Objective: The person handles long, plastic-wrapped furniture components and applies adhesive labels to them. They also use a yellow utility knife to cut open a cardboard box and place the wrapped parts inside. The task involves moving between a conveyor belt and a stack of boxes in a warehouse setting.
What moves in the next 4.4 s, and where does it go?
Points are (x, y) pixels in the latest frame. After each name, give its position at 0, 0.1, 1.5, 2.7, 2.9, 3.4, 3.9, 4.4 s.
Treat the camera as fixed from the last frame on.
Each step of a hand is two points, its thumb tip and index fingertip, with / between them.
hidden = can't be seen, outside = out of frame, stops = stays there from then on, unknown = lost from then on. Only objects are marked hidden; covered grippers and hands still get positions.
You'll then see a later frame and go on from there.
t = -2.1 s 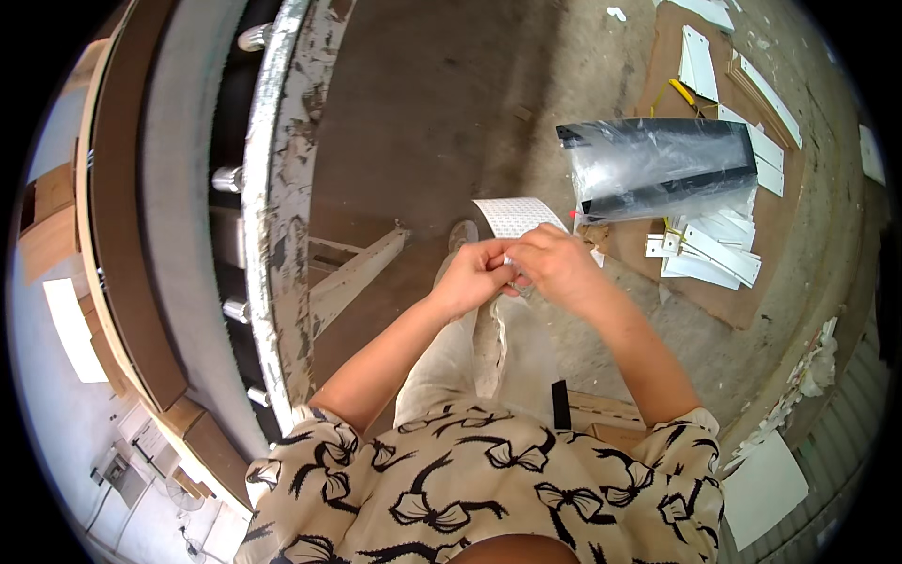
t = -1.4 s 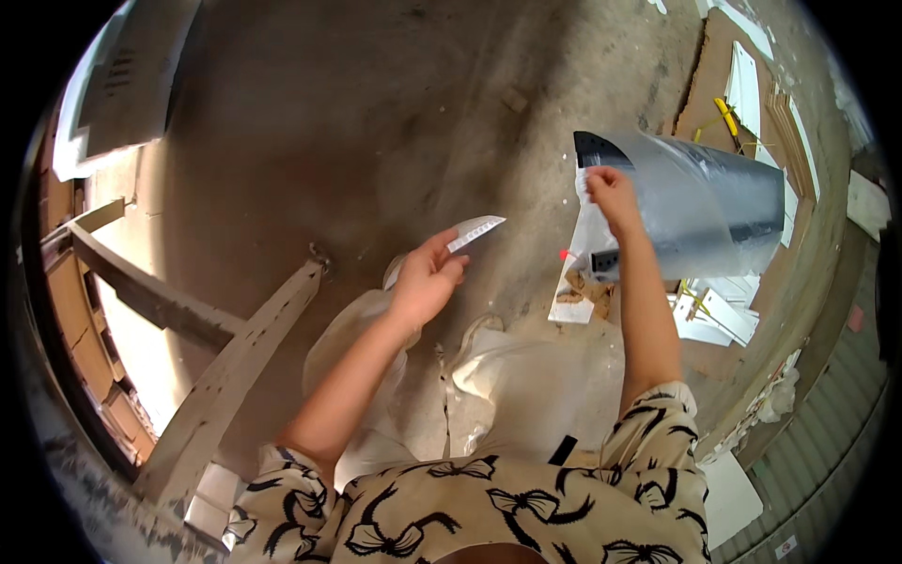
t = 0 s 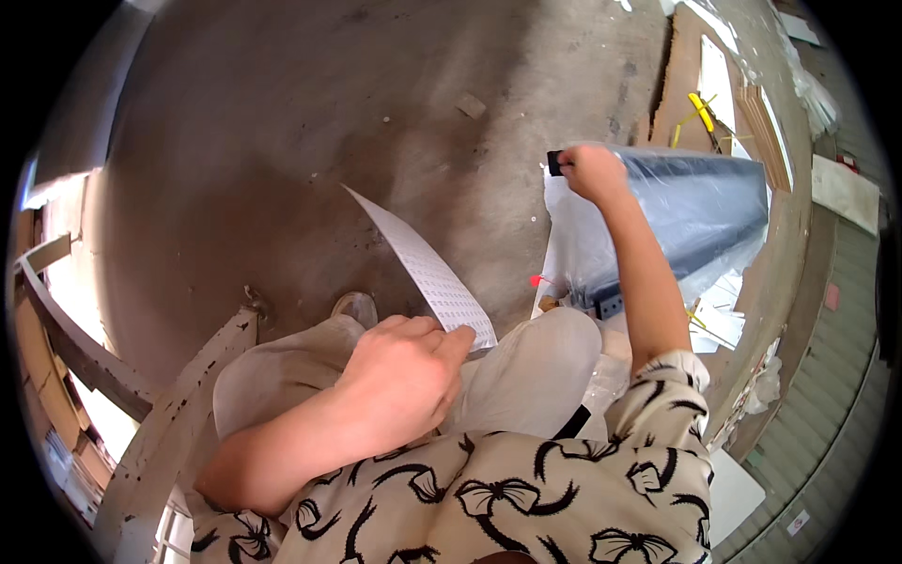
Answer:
white sticker label sheet: (430, 275) (420, 275) (425, 295) (419, 295) (422, 301) (420, 306) (411, 306) (454, 257)
plastic-wrapped black metal leg: (665, 168) (661, 164) (693, 200) stops
plastic-wrapped black metal leg: hidden hidden (643, 161) (660, 204) stops
plastic-wrapped black metal leg: hidden hidden hidden (647, 162) (645, 162) (645, 162) (644, 176) (640, 193)
left hand: (440, 370)/(460, 340) (435, 375)/(454, 345) (448, 396)/(471, 362) (449, 415)/(465, 379) (451, 418)/(469, 381) (453, 424)/(470, 386) (453, 413)/(467, 378) (436, 290)/(442, 266)
right hand: (560, 158)/(554, 152) (571, 172)/(566, 169) (578, 165)/(581, 158) (579, 162)/(577, 149) (568, 164)/(569, 149) (569, 168)/(576, 151) (559, 190)/(564, 172) (527, 253)/(526, 227)

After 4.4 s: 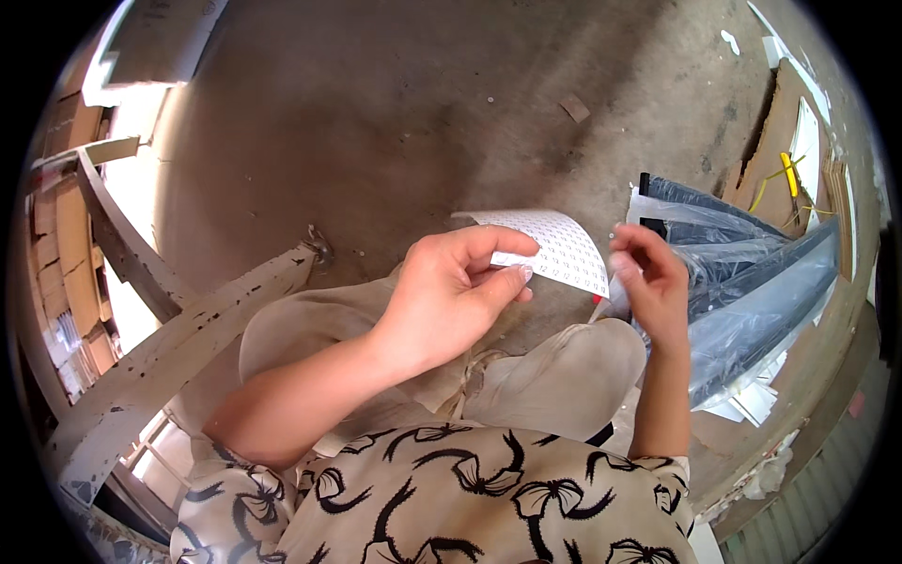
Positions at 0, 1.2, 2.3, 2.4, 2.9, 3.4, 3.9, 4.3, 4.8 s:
white sticker label sheet: (550, 245) (550, 276) (567, 283) (571, 297) (396, 422) outside outside outside outside
plastic-wrapped black metal leg: (712, 207) (726, 213) (724, 206) (720, 209) (770, 249) hidden hidden hidden hidden
left hand: (524, 273)/(534, 250) (518, 306)/(530, 280) (544, 342)/(563, 316) (570, 345)/(576, 326) (388, 476)/(395, 460) outside outside outside outside
right hand: (612, 264)/(617, 239) (679, 189)/(688, 176) (651, 174)/(668, 179) (647, 186)/(667, 185) (521, 341)/(531, 337) (375, 547)/(388, 537) outside outside outside

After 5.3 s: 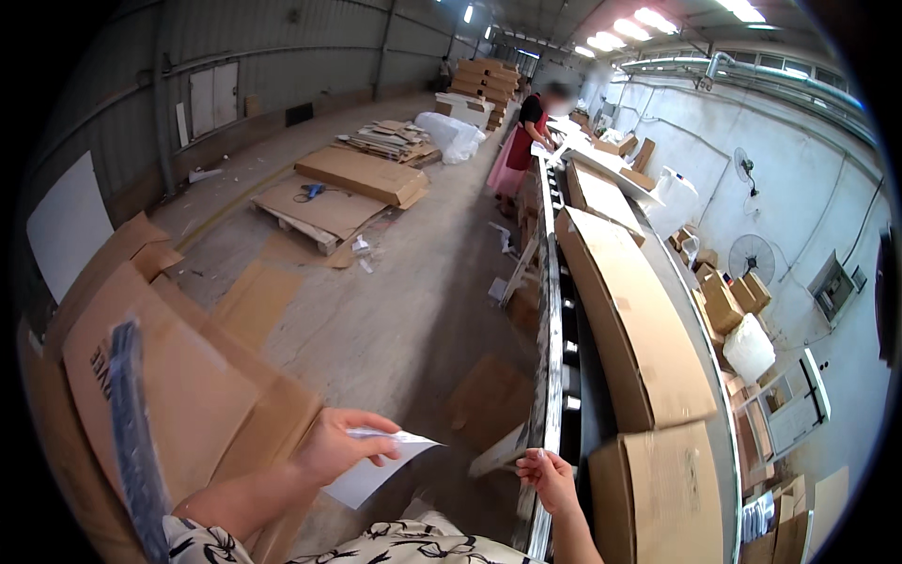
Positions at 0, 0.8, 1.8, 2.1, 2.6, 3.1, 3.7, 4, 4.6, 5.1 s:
white sticker label sheet: (378, 462) (475, 194) (507, 143) (512, 147) (535, 147) stops
left hand: (389, 444)/(393, 435) (480, 197)/(482, 200) (505, 145)/(506, 148) (509, 143)/(509, 147) (534, 145)/(535, 148) stops
right hand: (542, 452)/(527, 453) (487, 194)/(486, 189) (515, 142)/(516, 141) (552, 161)/(562, 162) (558, 159)/(567, 159) (561, 150)/(561, 152) stops

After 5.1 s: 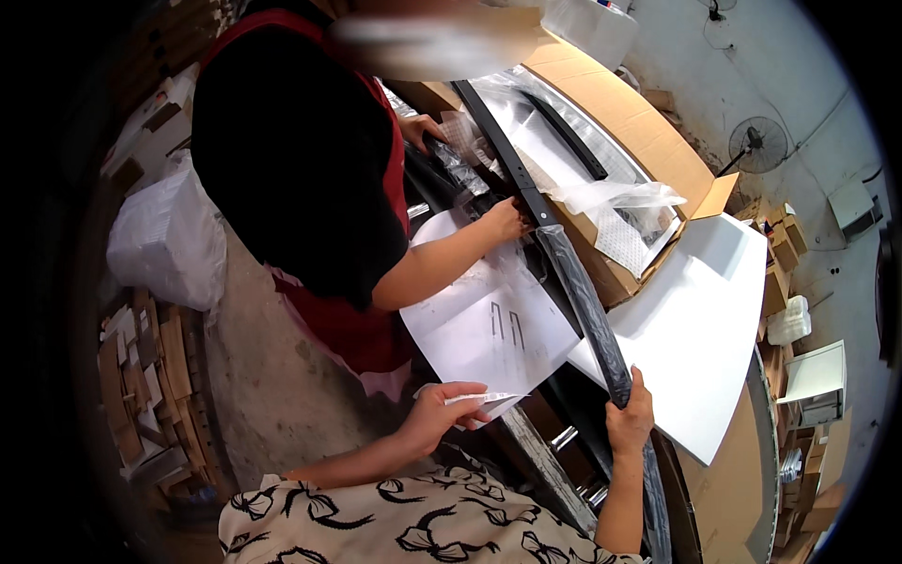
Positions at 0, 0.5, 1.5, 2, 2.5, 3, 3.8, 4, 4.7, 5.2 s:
white sticker label sheet: (483, 400) (489, 422) (517, 392) (486, 374) (480, 375) (446, 380) (454, 398) (468, 403) (526, 425) (536, 431)
long black bar in plastic sleeve: (599, 336) (583, 344) (661, 366) (695, 325) (684, 293) (684, 293) (684, 293) (684, 293) (708, 344) (726, 401)
left hand: (474, 403)/(484, 391) (480, 429)/(485, 414) (508, 394)/(517, 382) (472, 387)/(483, 373) (479, 394)/(486, 380) (443, 406)/(445, 392) (447, 421)/(448, 407) (454, 421)/(456, 406) (517, 438)/(523, 421) (534, 444)/(541, 428)
right hand: (616, 404)/(638, 368) (597, 411)/(621, 378) (655, 433)/(689, 402) (702, 379)/(728, 343) (566, 165)/(552, 166) (514, 154)/(509, 159) (503, 154)/(510, 157) (525, 154)/(529, 151) (707, 378)/(723, 357) (715, 468)/(733, 453)

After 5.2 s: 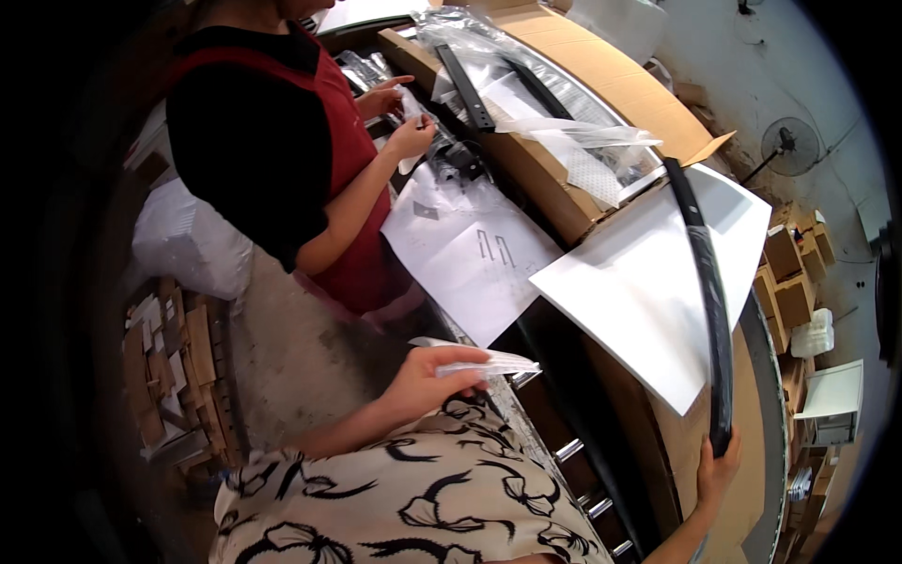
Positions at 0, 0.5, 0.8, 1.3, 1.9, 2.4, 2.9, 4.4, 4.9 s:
white sticker label sheet: (482, 361) (526, 387) (499, 368) (410, 369) (388, 362) (414, 357) (486, 374) outside outside
white sticker label sheet with torn edge: (593, 176) (593, 176) (593, 176) (593, 176) (577, 153) (573, 147) (638, 227) outside hidden
long black bar in plastic sleeve: (720, 360) (709, 423) (636, 364) (457, 163) (486, 220) (486, 220) (486, 220) hidden hidden
left hand: (478, 374)/(489, 359) (518, 395)/(532, 385) (488, 376)/(501, 366) (396, 385)/(404, 373) (378, 383)/(381, 368) (405, 382)/(411, 370) (478, 376)/(494, 378) outside unknown
right hand: (709, 441)/(731, 425) (654, 506)/(678, 503) (606, 471)/(642, 453) (471, 201)/(487, 191) (597, 184)/(599, 156) (588, 172)/(587, 160) (662, 294)/(660, 283) outside unknown

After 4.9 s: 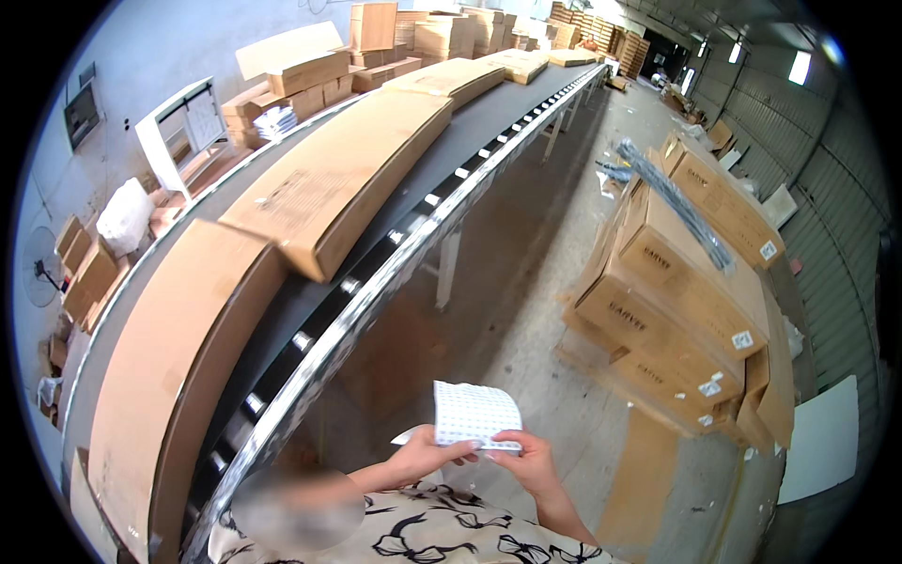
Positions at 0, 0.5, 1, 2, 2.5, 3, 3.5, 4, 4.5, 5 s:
white sticker label sheet: (409, 436) (530, 200) (550, 128) (589, 105) (624, 113) (629, 130) (621, 131) stops
white sticker label sheet with torn edge: (476, 415) (563, 197) (556, 114) (595, 101) (629, 118) (621, 124) (607, 120) stops
left hand: (472, 445)/(477, 443) (562, 208)/(563, 210) (547, 121)/(549, 123) (588, 102)/(588, 105) (621, 113)/(622, 116) (617, 124)/(616, 127) (608, 125)/(609, 132) stops
right hand: (489, 456)/(493, 440) (572, 221)/(574, 213) (560, 123)/(561, 118) (596, 107)/(595, 107) (624, 115)/(627, 117) (611, 123)/(613, 126) (596, 123)/(597, 125) (596, 122)/(596, 123) (600, 123)/(602, 126) (603, 125)/(603, 127)

